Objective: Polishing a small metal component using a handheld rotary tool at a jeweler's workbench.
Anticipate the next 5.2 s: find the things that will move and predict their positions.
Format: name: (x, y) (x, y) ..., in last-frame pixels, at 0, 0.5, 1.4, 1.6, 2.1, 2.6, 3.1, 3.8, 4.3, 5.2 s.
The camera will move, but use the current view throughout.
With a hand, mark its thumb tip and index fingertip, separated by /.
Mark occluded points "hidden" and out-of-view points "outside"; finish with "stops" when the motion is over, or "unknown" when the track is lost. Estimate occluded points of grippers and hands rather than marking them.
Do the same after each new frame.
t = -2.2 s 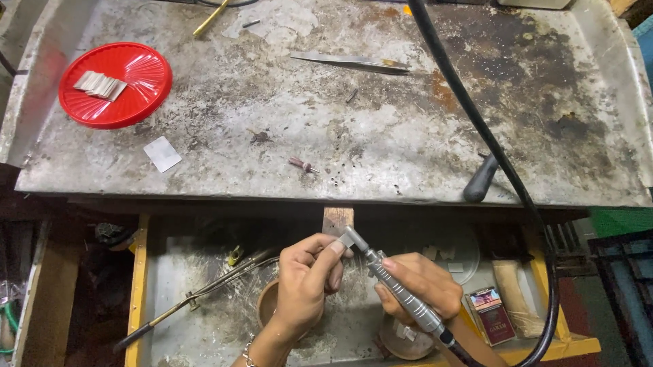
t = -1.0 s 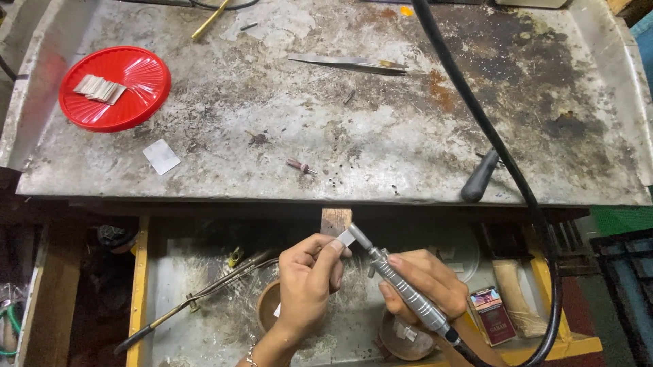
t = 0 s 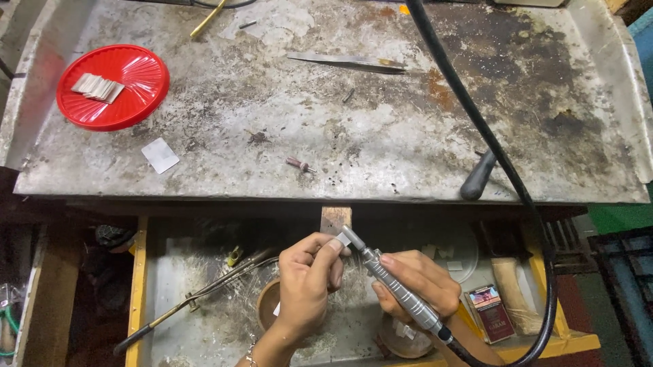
left hand: (338, 241)/(348, 257) (338, 240)/(348, 256) (337, 242)/(349, 255) (338, 242)/(348, 256) (338, 242)/(349, 255) (338, 241)/(349, 254) (338, 243)/(352, 251) (338, 240)/(351, 254) (338, 241)/(351, 252) (339, 249)/(353, 243)

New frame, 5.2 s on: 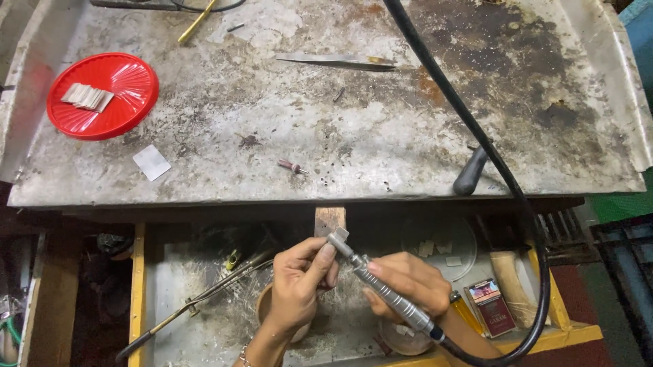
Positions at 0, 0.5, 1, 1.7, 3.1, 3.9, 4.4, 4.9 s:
silver rotary tool handpiece with black cable: (391, 296) (401, 296) (433, 282) (448, 305) (568, 363) outside outside (605, 319)
small rectangular silver plate: (339, 236) (338, 249) (335, 248) (378, 294) (415, 327) hidden hidden hidden
left hand: (332, 249)/(347, 243) (332, 255)/(347, 251) (327, 257)/(341, 265) (366, 312)/(373, 291) (409, 327)/(406, 331) (417, 266)/(424, 263) (443, 273)/(455, 266) (412, 283)/(419, 265)
right hand: (367, 295)/(372, 270) (376, 286)/(383, 268) (408, 271)/(420, 253) (399, 311)/(421, 297) outside (532, 357)/(553, 363) (563, 366)/(558, 349) (552, 314)/(588, 315)

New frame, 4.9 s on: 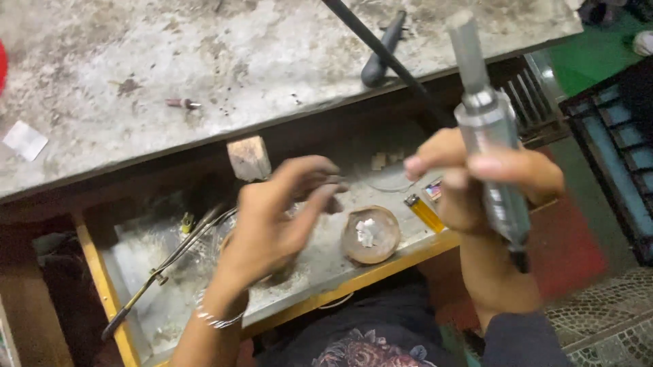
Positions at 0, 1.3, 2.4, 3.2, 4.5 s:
silver rotary tool handpiece with black cable: (497, 168) (334, 151) (332, 186) (319, 199) (320, 204)
small rectangular silver plate: (338, 180) (260, 175) (257, 166) (255, 169) (247, 169)
left hand: (333, 193)/(334, 172) (258, 184)/(265, 182) (253, 174)/(270, 181) (251, 173)/(267, 178) (242, 173)/(263, 174)
right hand: (453, 181)/(477, 169) (315, 167)/(306, 152) (312, 184)/(302, 176) (297, 198)/(289, 173) (299, 201)/(291, 180)

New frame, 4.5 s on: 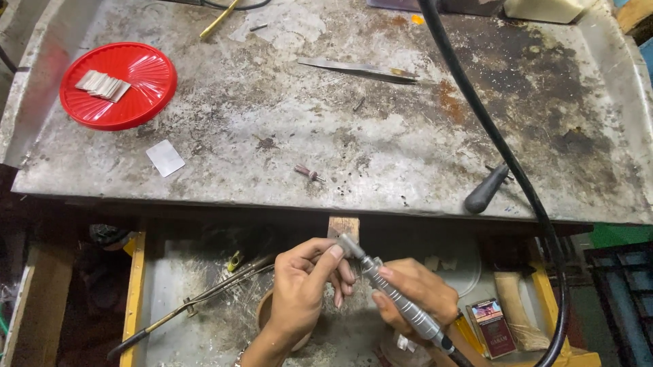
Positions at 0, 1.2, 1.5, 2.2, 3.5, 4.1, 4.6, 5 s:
silver rotary tool handpiece with black cable: (402, 302) (396, 303) (404, 299) (426, 305) (402, 301) stops
right hand: (378, 289)/(383, 269) (376, 289)/(380, 274) (380, 286)/(384, 266) (402, 291)/(411, 274) (376, 287)/(383, 267) stops

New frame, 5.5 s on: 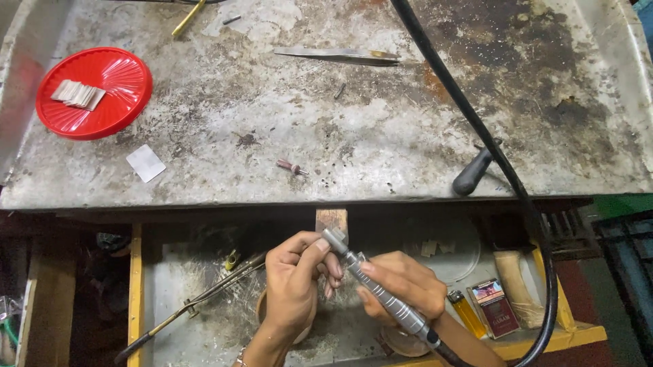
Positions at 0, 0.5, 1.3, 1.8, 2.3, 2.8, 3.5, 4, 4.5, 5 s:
silver rotary tool handpiece with black cable: (385, 296) (386, 293) (404, 290) (390, 290) (388, 293) (388, 294) (395, 293) (409, 295) (388, 296) (432, 286)
right hand: (359, 285)/(365, 266) (360, 280)/(365, 265) (378, 281)/(385, 258) (364, 278)/(370, 258) (364, 281)/(368, 262) (360, 280)/(366, 265) (365, 288)/(373, 262) (378, 295)/(392, 270) (357, 287)/(368, 268) (408, 275)/(416, 263)

